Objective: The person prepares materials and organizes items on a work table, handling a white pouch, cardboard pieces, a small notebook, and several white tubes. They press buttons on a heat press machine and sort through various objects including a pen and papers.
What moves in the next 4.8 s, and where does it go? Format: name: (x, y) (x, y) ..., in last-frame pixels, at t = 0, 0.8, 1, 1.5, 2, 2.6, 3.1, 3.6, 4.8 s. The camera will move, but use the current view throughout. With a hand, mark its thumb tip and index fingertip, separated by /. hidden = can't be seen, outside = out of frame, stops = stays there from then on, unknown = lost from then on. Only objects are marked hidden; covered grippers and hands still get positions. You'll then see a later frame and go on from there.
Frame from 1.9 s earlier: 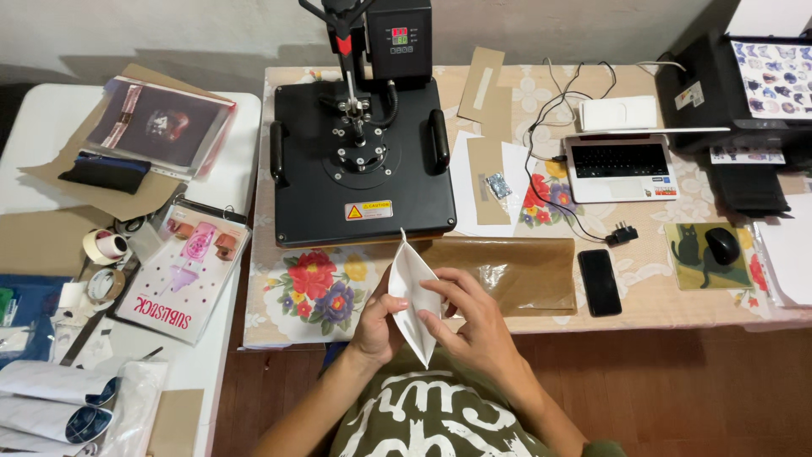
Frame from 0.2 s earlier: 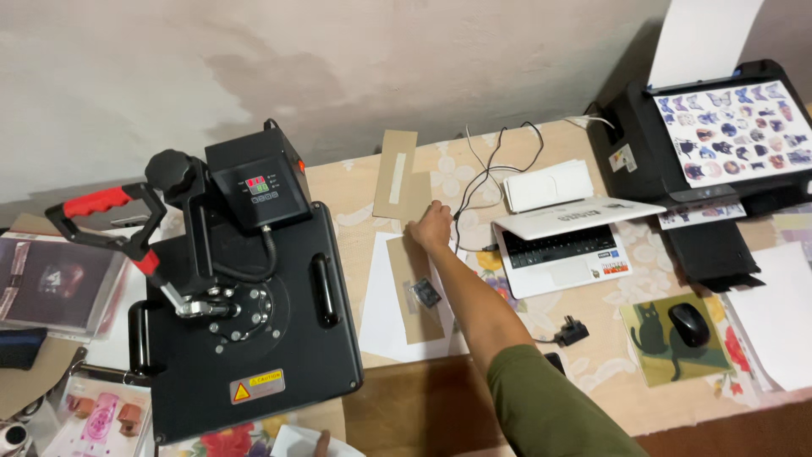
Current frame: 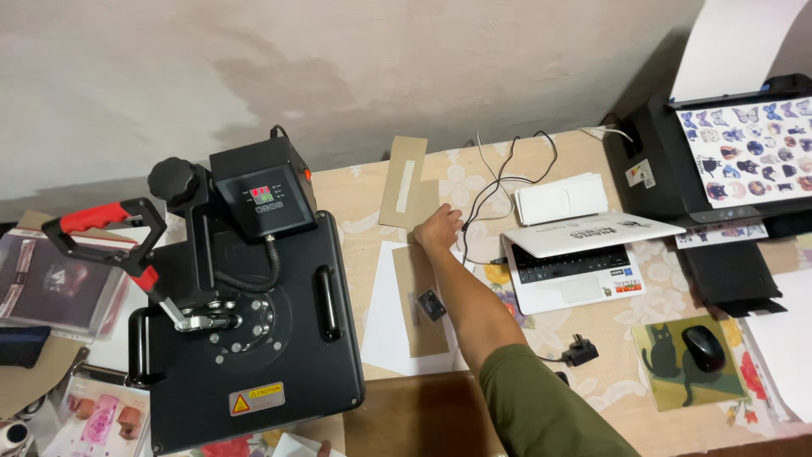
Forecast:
brown cardboard strip with tape patch: (426, 203) (547, 220) (535, 313) outside outside outside outside outside outside
right hand: (422, 230)/(442, 212) (529, 204)/(508, 182) (557, 304)/(476, 276) outside outside outside outside outside outside

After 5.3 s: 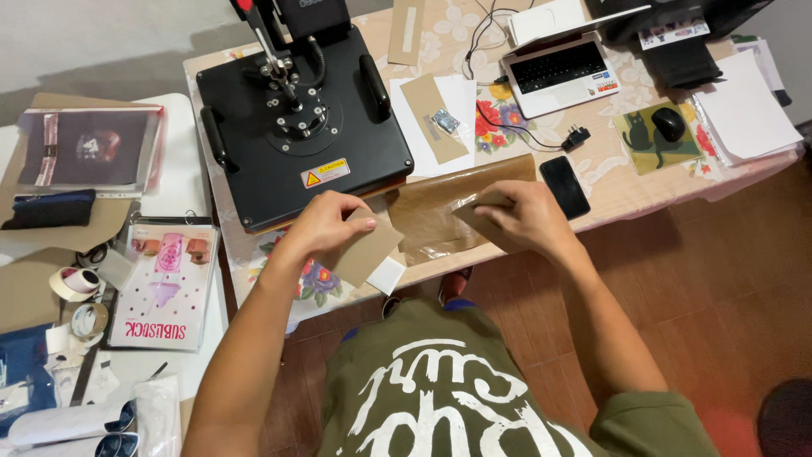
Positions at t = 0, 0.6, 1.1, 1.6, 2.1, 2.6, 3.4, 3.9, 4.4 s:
white fabric pouch: (384, 274) (384, 274) (384, 274) (402, 195) (542, 60) outside outside (623, 100) (664, 64)
brown cardboard strip with tape patch: (490, 221) (489, 112) (461, 81) stops
plain torn brown cardboard piece: (364, 250) (391, 261) (414, 235) (438, 247) (480, 224) (551, 212) (547, 208) (534, 205) (532, 207)
left hand: (374, 226)/(374, 222) (369, 255)/(369, 251) (373, 234)/(373, 238) (371, 255)/(340, 268) (402, 231)/(397, 223) (468, 181)/(465, 172) (473, 190)/(471, 179) (484, 192)/(485, 181) (490, 190)/(491, 179)
right hand: (476, 213)/(477, 201) (524, 107)/(533, 113) (426, 222)/(424, 213) (450, 240)/(460, 234) (493, 230)/(511, 216) (566, 226)/(606, 210) (554, 220)/(590, 199) (520, 220)/(545, 197) (546, 217)/(541, 200)

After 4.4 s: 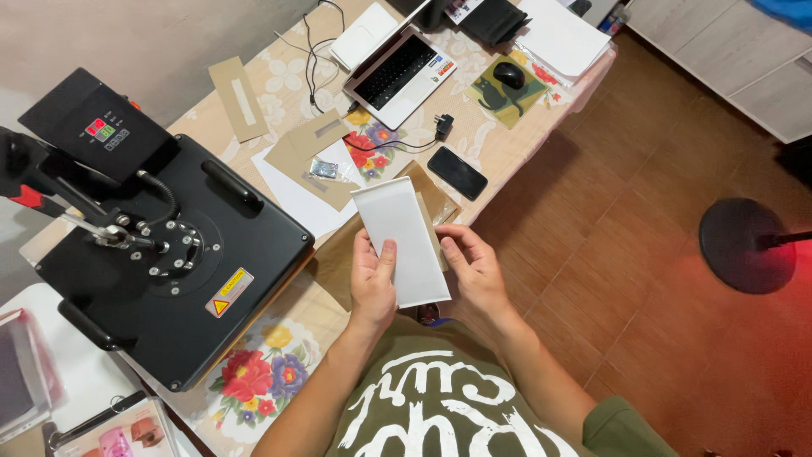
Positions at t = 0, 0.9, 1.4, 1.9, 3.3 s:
white fabric pouch: (400, 244) (404, 247) (408, 252) (411, 256) (383, 289)
plain torn brown cardboard piece: (431, 235) (420, 223) (417, 226) (426, 226) (405, 262)
left hand: (388, 239)/(384, 228) (401, 253)/(395, 245) (396, 253)/(400, 251) (407, 258)/(411, 255) (385, 298)/(383, 293)
right hand: (447, 239)/(435, 224) (443, 251)/(451, 227) (455, 234)/(454, 227) (468, 233)/(466, 233) (417, 278)/(413, 275)

